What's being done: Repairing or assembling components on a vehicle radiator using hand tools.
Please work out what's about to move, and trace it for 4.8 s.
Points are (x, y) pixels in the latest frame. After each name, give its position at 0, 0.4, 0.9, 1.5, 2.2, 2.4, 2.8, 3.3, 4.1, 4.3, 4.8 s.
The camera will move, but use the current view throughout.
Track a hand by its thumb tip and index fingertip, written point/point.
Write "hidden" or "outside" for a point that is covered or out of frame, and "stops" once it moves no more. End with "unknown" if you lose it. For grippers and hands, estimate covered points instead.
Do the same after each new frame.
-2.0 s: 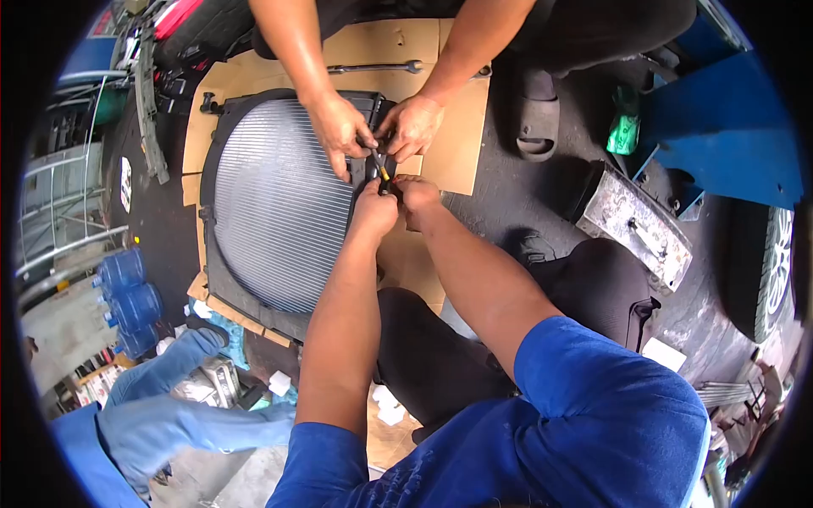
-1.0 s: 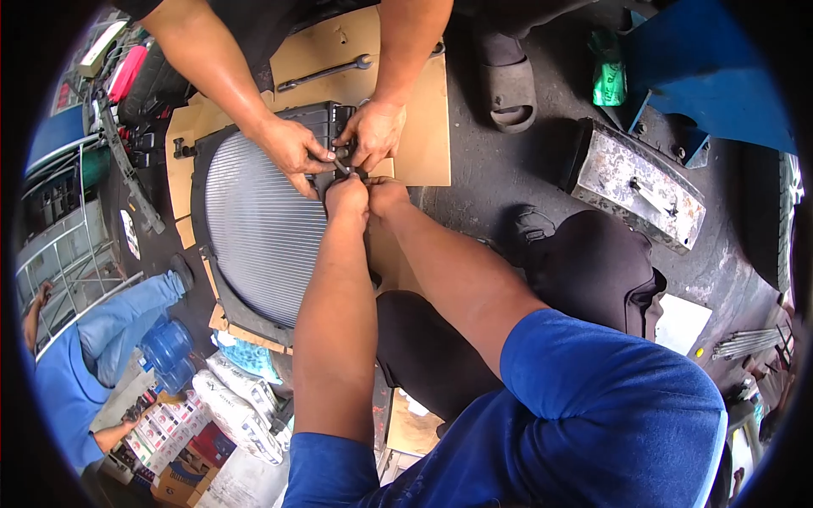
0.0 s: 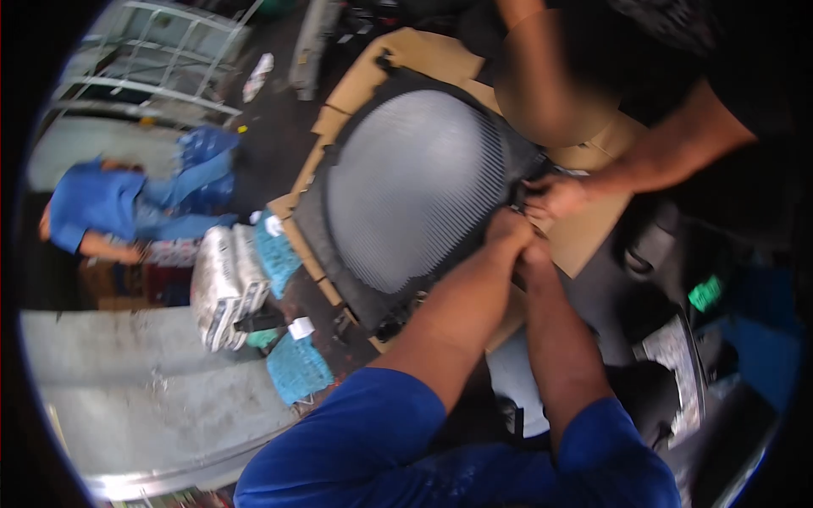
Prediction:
small brass pipe fitting: hidden hidden hidden (491, 258) (466, 270) (466, 273) (443, 274) (426, 313) (477, 401) (441, 492) outside
left hand: (523, 217)/(518, 218) (498, 235)/(495, 226) (493, 239)/(499, 219) (490, 267)/(491, 251) (456, 267)/(458, 257) (450, 271)/(449, 260) (433, 282)/(427, 269) (422, 311)/(418, 288) (471, 405)/(444, 377) outside/(427, 484) outside
right hand: (515, 227)/(511, 221) (511, 227)/(508, 224) (506, 222)/(505, 224) (518, 219)/(514, 214) (499, 256)/(501, 263) (482, 262)/(480, 265) (453, 269)/(454, 258) (434, 338)/(423, 315) (485, 385)/(490, 374) (451, 474)/(465, 471) outside

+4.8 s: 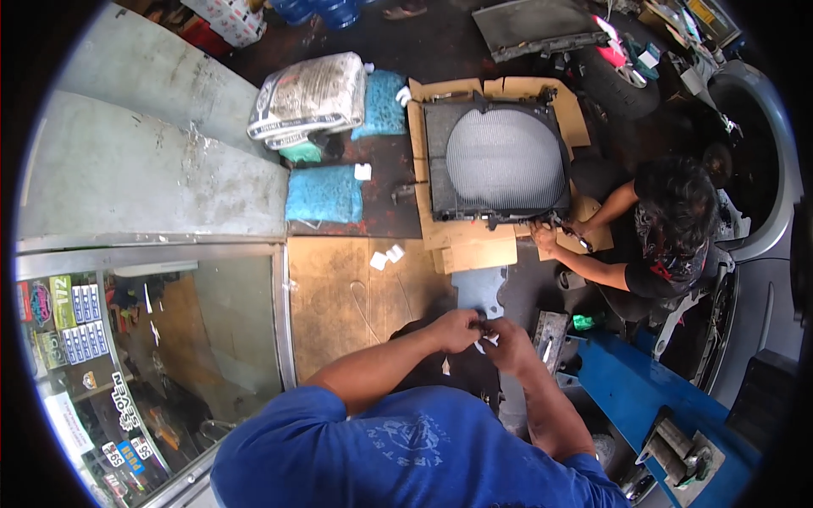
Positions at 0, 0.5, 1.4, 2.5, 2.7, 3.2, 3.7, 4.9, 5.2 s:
small brass pipe fitting: (484, 333) (390, 272) hidden hidden hidden (549, 7) (585, 41) stops
left hand: (480, 330)/(477, 330) (381, 267)/(385, 273) (303, 77)/(304, 75) outside outside (552, 7)/(548, 7) (587, 43)/(584, 41) stops
right hand: (483, 341)/(484, 325) (394, 269)/(396, 264) (410, 148)/(415, 146) outside outside (533, 15)/(545, 24) (548, 50)/(555, 64) (580, 39)/(582, 43) (580, 39)/(581, 43)

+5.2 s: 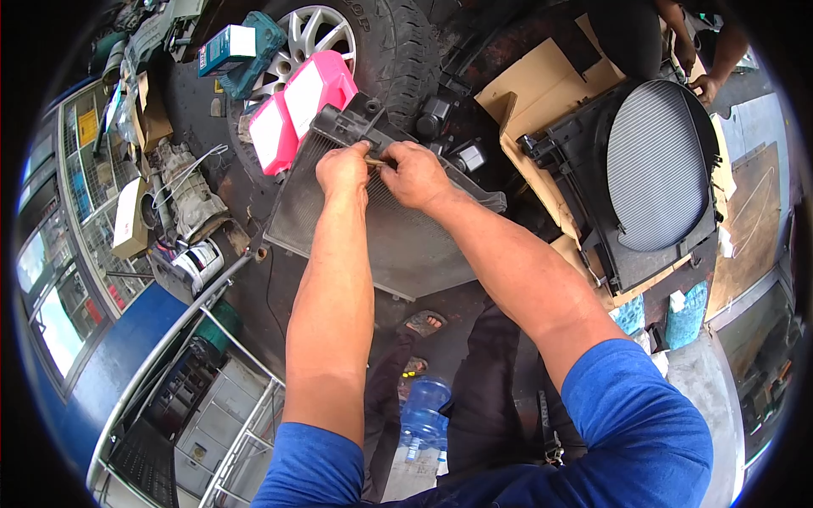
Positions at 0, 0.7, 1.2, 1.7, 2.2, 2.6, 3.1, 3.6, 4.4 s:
left hand: (364, 140)/(360, 146) (360, 138)/(354, 144) (357, 141)/(364, 146) (364, 141)/(365, 148) (358, 138)/(370, 156) (354, 138)/(370, 153) (361, 141)/(372, 155) (355, 139)/(367, 151) (356, 143)/(374, 157)

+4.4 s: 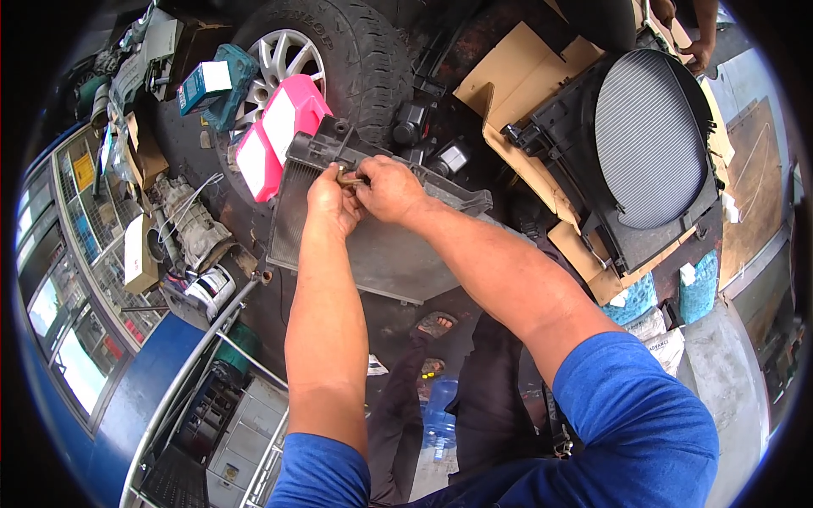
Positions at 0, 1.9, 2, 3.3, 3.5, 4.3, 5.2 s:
small brass pipe fitting: (348, 180) (351, 186) (351, 186) (365, 338) (368, 357) hidden hidden
old dusty black radiator: (379, 232) (381, 232) (381, 232) (430, 363) stops
left hand: (335, 163)/(354, 173) (339, 166)/(337, 181) (339, 165)/(337, 181) (379, 354)/(365, 332) (377, 364)/(363, 342) (484, 381)/(473, 352) (541, 298)/(525, 271)
right hand: (361, 185)/(363, 174) (357, 193)/(359, 185) (357, 193)/(359, 184) (537, 373)/(546, 363) (528, 393)/(544, 376) (551, 434)/(550, 416) unknown

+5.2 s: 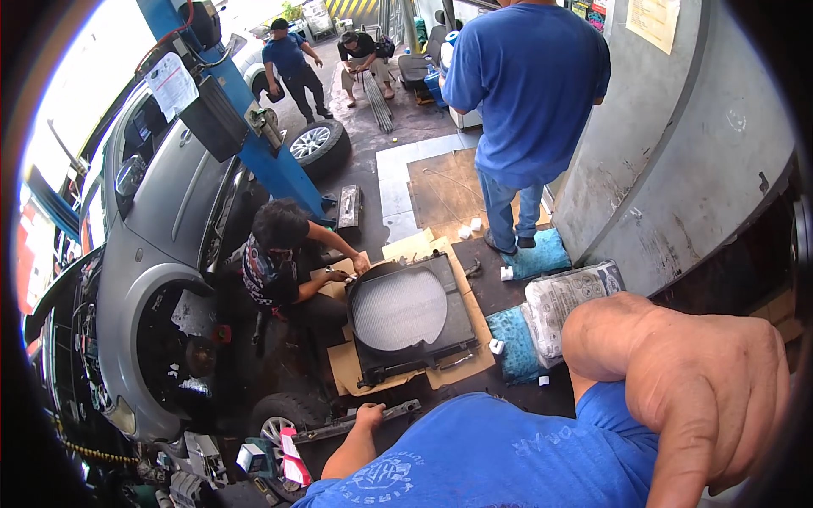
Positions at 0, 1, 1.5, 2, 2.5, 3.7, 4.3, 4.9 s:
left hand: (385, 404)/(380, 406) (390, 440)/(384, 441) (398, 444)/(390, 446) (412, 450)/(404, 452) (398, 429)/(405, 441) (379, 419)/(377, 423) (395, 311)/(393, 317) (426, 285)/(427, 291)
right hand: (754, 401)/(732, 405) (511, 329)/(512, 346) (507, 392)/(517, 413) (515, 384)/(525, 394) (525, 389)/(533, 395) (531, 362)/(538, 371) (529, 268)/(536, 276) (562, 229)/(568, 234)

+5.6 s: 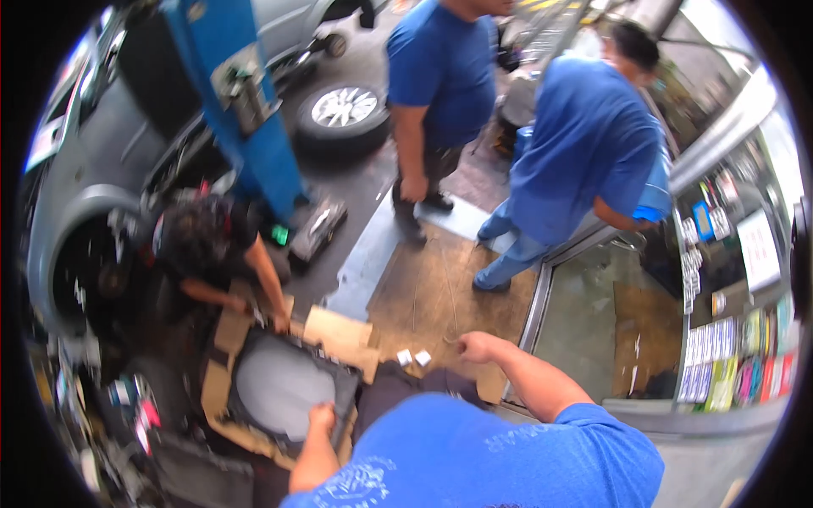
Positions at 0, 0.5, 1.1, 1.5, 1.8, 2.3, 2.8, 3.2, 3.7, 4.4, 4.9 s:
left hand: (331, 399)/(332, 408) (395, 353)/(385, 355) (461, 328)/(469, 335) (428, 313)/(439, 314) (406, 308)/(419, 304) (329, 320)/(332, 325) (300, 310)/(301, 311) (294, 335)/(296, 329) (287, 333)/(289, 319) (281, 326)/(281, 315) (283, 332)/(277, 322)
right hand: (462, 359)/(463, 350) (461, 302)/(458, 304) (489, 273)/(488, 272) (454, 249)/(454, 251) (423, 241)/(426, 242) (322, 285)/(318, 285) (294, 313)/(285, 314) (292, 328)/(282, 328) (277, 327)/(269, 325) (273, 317)/(270, 318) (270, 317)/(273, 320)

